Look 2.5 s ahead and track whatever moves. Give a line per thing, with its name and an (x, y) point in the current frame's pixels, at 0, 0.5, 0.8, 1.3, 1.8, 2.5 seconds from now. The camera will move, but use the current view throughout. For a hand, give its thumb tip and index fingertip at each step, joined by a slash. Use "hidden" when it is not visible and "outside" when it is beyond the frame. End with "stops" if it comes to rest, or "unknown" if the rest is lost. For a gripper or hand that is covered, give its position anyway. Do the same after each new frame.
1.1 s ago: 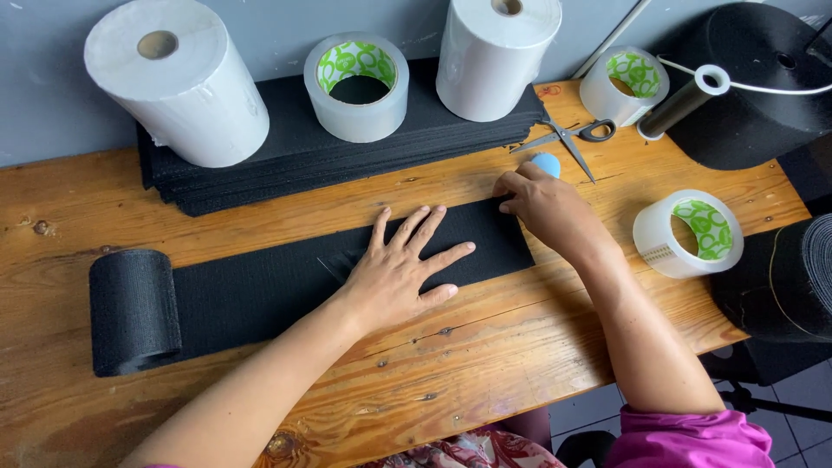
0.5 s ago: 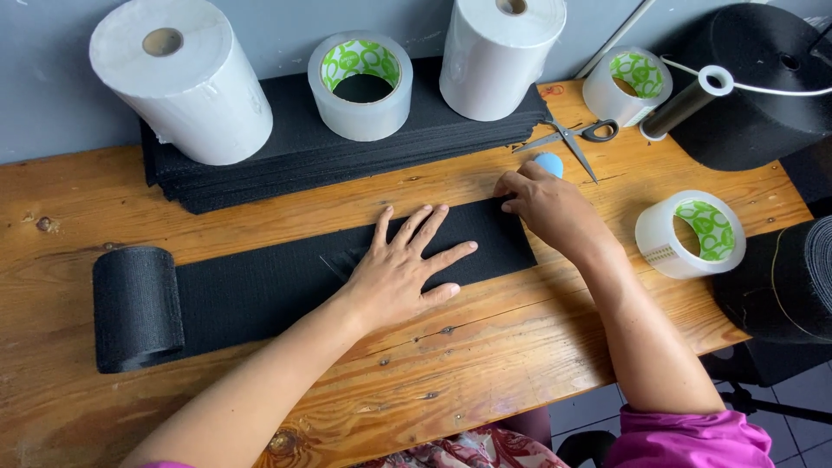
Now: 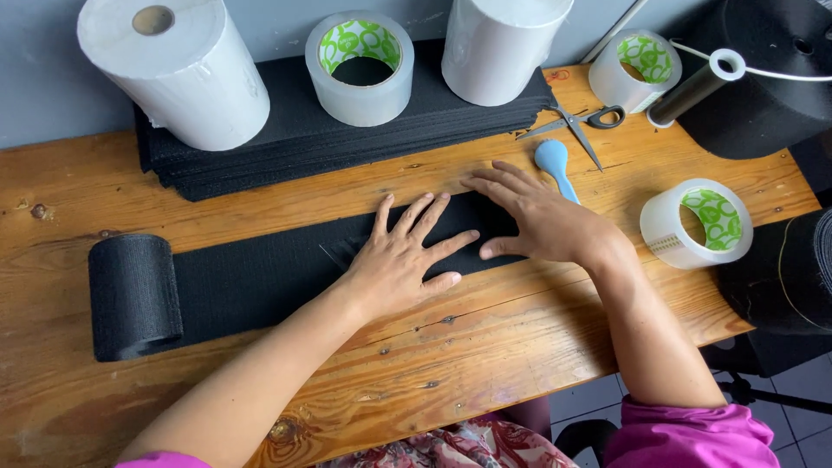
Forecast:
left hand: (460, 278)/(473, 234) (460, 277)/(472, 236) (460, 277)/(471, 237) (459, 277)/(472, 236) (405, 299)/(416, 234) (347, 311)/(351, 242)
right hand: (470, 259)/(466, 184) (476, 282)/(455, 198) (479, 280)/(449, 199) (476, 243)/(466, 183) (477, 238)/(467, 181) (485, 237)/(466, 182)

